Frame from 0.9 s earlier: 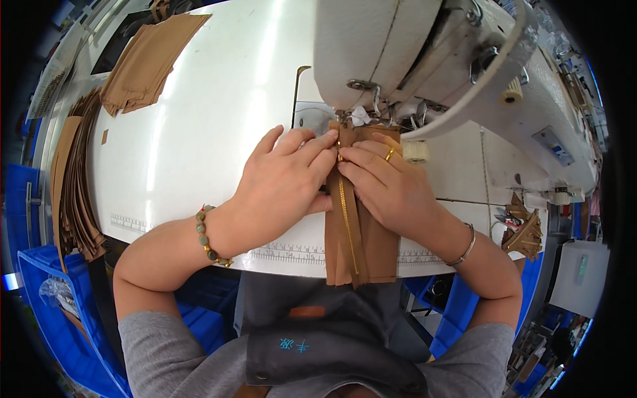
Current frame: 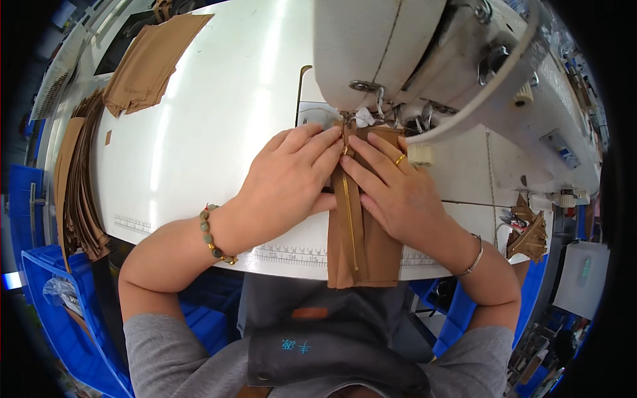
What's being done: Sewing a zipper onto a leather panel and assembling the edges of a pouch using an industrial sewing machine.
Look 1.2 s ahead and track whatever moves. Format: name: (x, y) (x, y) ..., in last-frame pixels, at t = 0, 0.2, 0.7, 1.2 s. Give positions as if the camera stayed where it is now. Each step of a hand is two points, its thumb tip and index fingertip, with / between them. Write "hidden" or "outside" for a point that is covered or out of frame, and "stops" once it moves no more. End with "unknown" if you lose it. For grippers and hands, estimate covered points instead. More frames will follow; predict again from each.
brown leather panel: (368, 209) (371, 214) (372, 208) (380, 200)
left hand: (326, 200)/(342, 143) (329, 205)/(349, 150) (330, 194)/(352, 139) (331, 219)/(354, 189)
right hand: (359, 199)/(348, 163) (363, 206)/(353, 170) (366, 195)/(354, 158) (359, 276)/(350, 260)

